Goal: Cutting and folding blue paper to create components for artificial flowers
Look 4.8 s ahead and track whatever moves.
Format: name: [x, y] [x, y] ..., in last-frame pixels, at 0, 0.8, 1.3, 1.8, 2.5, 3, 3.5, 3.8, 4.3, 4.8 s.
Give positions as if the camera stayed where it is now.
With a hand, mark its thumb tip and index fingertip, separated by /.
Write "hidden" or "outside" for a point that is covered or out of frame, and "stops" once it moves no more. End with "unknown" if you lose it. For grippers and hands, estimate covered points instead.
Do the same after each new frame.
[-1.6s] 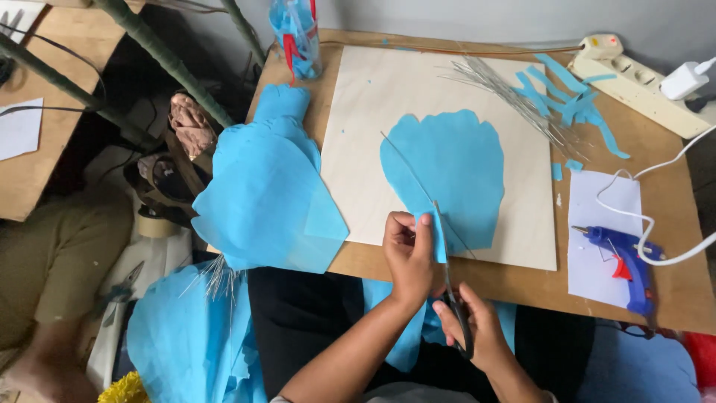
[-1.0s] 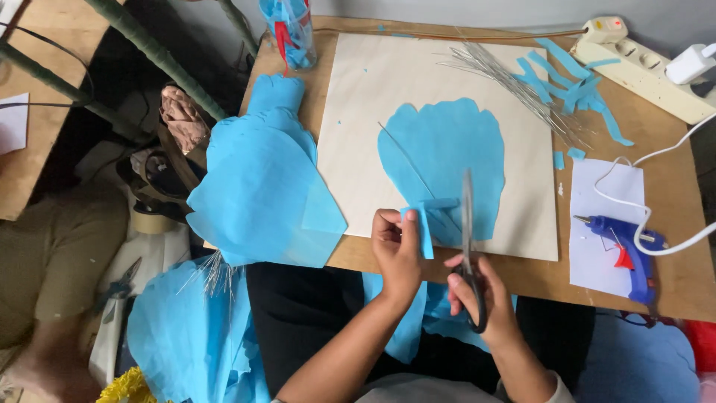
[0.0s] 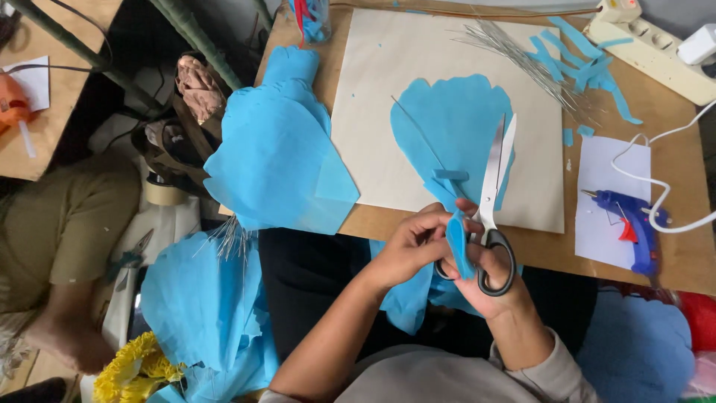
black-handled scissors: [487, 215] [515, 235] [520, 228] [512, 227] [435, 270] [434, 268] [435, 268] [446, 267] [450, 264] [452, 264]
small folded blue paper piece: [458, 243] [463, 242] [467, 241] [464, 235] [415, 190] [418, 194] [420, 194] [431, 191] [430, 189] [436, 194]
left hand: [460, 248]/[471, 229] [453, 245]/[447, 241] [455, 239]/[454, 236] [454, 214]/[449, 221] [401, 178]/[397, 184] [405, 181]/[400, 187] [406, 183]/[402, 189] [417, 187]/[415, 177] [426, 198]/[421, 196] [432, 202]/[424, 194]
right hand: [461, 247]/[459, 205] [514, 261]/[489, 221] [473, 253]/[506, 223] [464, 251]/[497, 228] [427, 304]/[424, 278] [424, 303]/[423, 281] [428, 301]/[426, 281] [433, 298]/[432, 279] [440, 298]/[439, 275] [440, 296]/[439, 278]

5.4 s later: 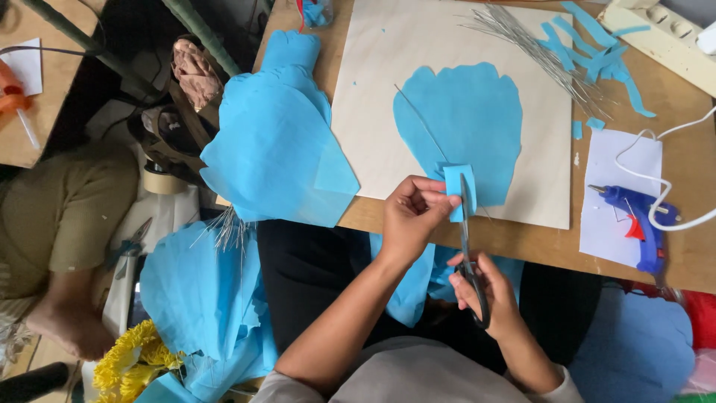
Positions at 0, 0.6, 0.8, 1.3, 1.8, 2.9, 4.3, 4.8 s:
black-handled scissors: [467, 251] [466, 249] [478, 248] [538, 247] [540, 247] [551, 255] [542, 202] [540, 203]
small folded blue paper piece: [459, 191] [459, 198] [471, 207] [450, 140] hidden [425, 158] stops
wide blue paper strip: hidden hidden hidden hidden hidden [469, 273] [403, 247] [410, 244]
left hand: [453, 203]/[444, 190] [452, 190]/[448, 190] [468, 194]/[466, 194] [465, 132]/[455, 128] [473, 182]/[488, 172] [461, 255]/[473, 255] [385, 238]/[387, 235] [382, 232]/[373, 234]
right hand: [454, 281]/[451, 265] [451, 280]/[452, 264] [462, 276]/[461, 259] [516, 264]/[521, 251] [521, 265]/[527, 252] [528, 270]/[532, 256] [540, 231]/[554, 206] [419, 297]/[429, 271]

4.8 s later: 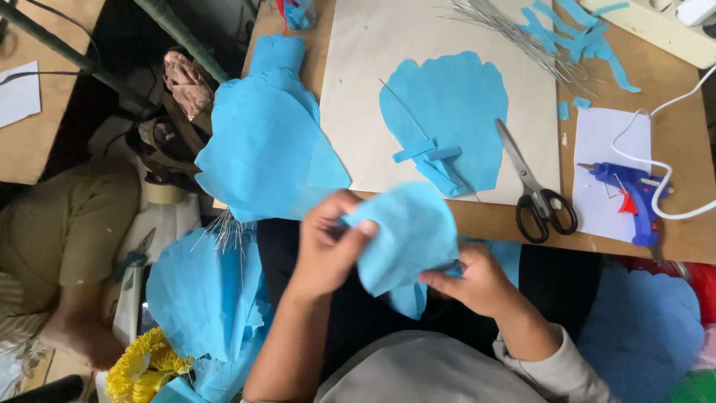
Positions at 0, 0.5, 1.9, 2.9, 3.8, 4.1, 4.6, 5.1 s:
wide blue paper strip: [407, 237] [405, 202] [432, 315] [436, 297] stops
left hand: [372, 223]/[364, 225] [308, 124]/[304, 132] [423, 310]/[418, 297] [383, 93]/[387, 83] [383, 92]/[380, 83] [382, 97]/[379, 87] stops
right hand: [416, 287]/[425, 262] [499, 276]/[499, 263] [444, 325]/[439, 287] [503, 272]/[500, 265] [498, 271]/[495, 267] stops

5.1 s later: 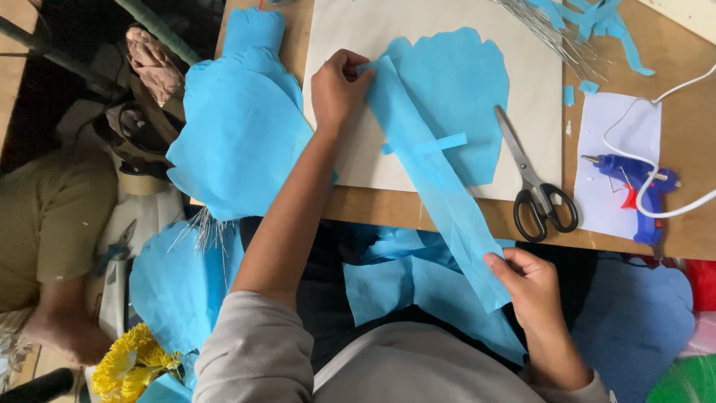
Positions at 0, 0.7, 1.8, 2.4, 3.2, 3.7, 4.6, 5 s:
long blue paper strip: [436, 182] [429, 170] [438, 295] hidden hidden hidden hidden hidden
long creased blue paper strip: hidden hidden hidden hidden hidden [445, 278] [444, 248] [432, 246]
left hand: [369, 75]/[364, 67] [349, 53]/[348, 53] [411, 275]/[406, 269] [428, 271]/[427, 241] [392, 230]/[389, 222] [389, 240]/[391, 223] [397, 246]/[393, 247] [384, 232]/[383, 234]
right hand: [491, 262]/[487, 257] [490, 262]/[490, 252] [464, 277]/[455, 273] [456, 270]/[454, 267] [444, 249]/[457, 232] [473, 270]/[474, 268] [493, 252]/[505, 233] [473, 262]/[486, 243]

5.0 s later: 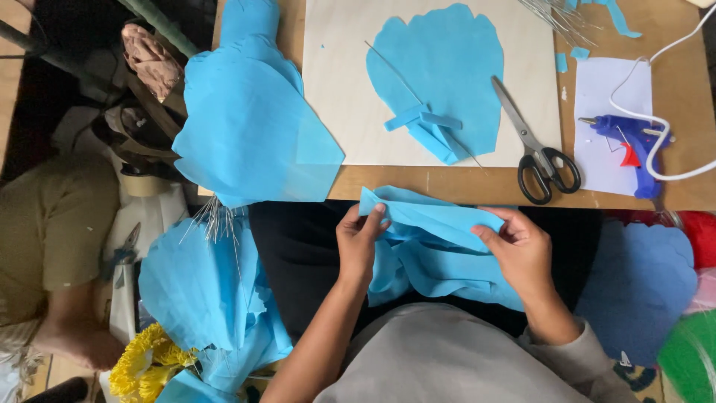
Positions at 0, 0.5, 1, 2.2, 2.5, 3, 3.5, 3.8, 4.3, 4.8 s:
long creased blue paper strip: [431, 217] [424, 215] [418, 128] [409, 211] [445, 135] [442, 137] [440, 138] [441, 141] [440, 135] [437, 133]
left hand: [382, 207]/[382, 209] [374, 194]/[363, 201] [369, 74]/[378, 79] [363, 130]/[327, 141] [383, 25]/[381, 17] [386, 30]/[401, 28] [383, 26]/[399, 24] stops
right hand: [471, 230]/[483, 209] [469, 237]/[479, 234] [448, 174]/[466, 147] [450, 280]/[481, 270] [474, 229]/[469, 231] [476, 221]/[467, 203] [474, 217]/[466, 193] [475, 220]/[462, 171] [478, 217]/[464, 159] [480, 218]/[459, 163]

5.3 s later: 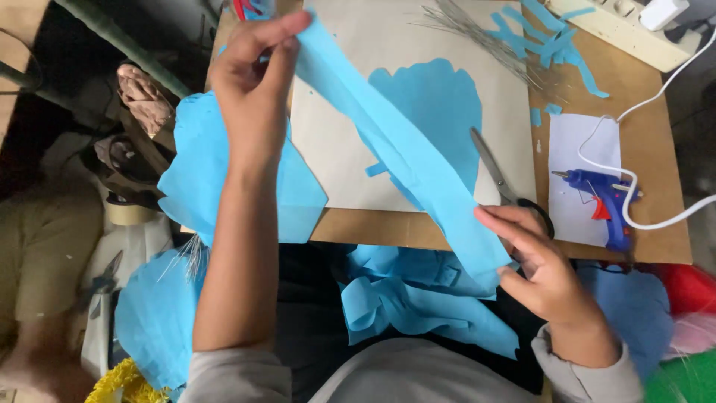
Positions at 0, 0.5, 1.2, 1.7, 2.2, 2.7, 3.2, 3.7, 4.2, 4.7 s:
long creased blue paper strip: [405, 151] [395, 208] [451, 292] [404, 290] [401, 281] [370, 327] [390, 336] [409, 235] [411, 211] [404, 227]
left hand: [297, 43]/[306, 22] [275, 112]/[265, 80] [444, 306]/[443, 294] [399, 292]/[398, 288] [384, 278]/[383, 278] [319, 225]/[309, 177] [368, 194]/[366, 198] [407, 231]/[413, 221] [411, 206]/[416, 214] [413, 210]/[406, 212]
right hand: [501, 274]/[476, 218] [500, 317]/[470, 258] [452, 348]/[470, 277] [431, 363]/[434, 326] [439, 359]/[445, 364] outside outside [410, 230]/[410, 209] [412, 228]/[437, 197] [422, 224]/[426, 204]

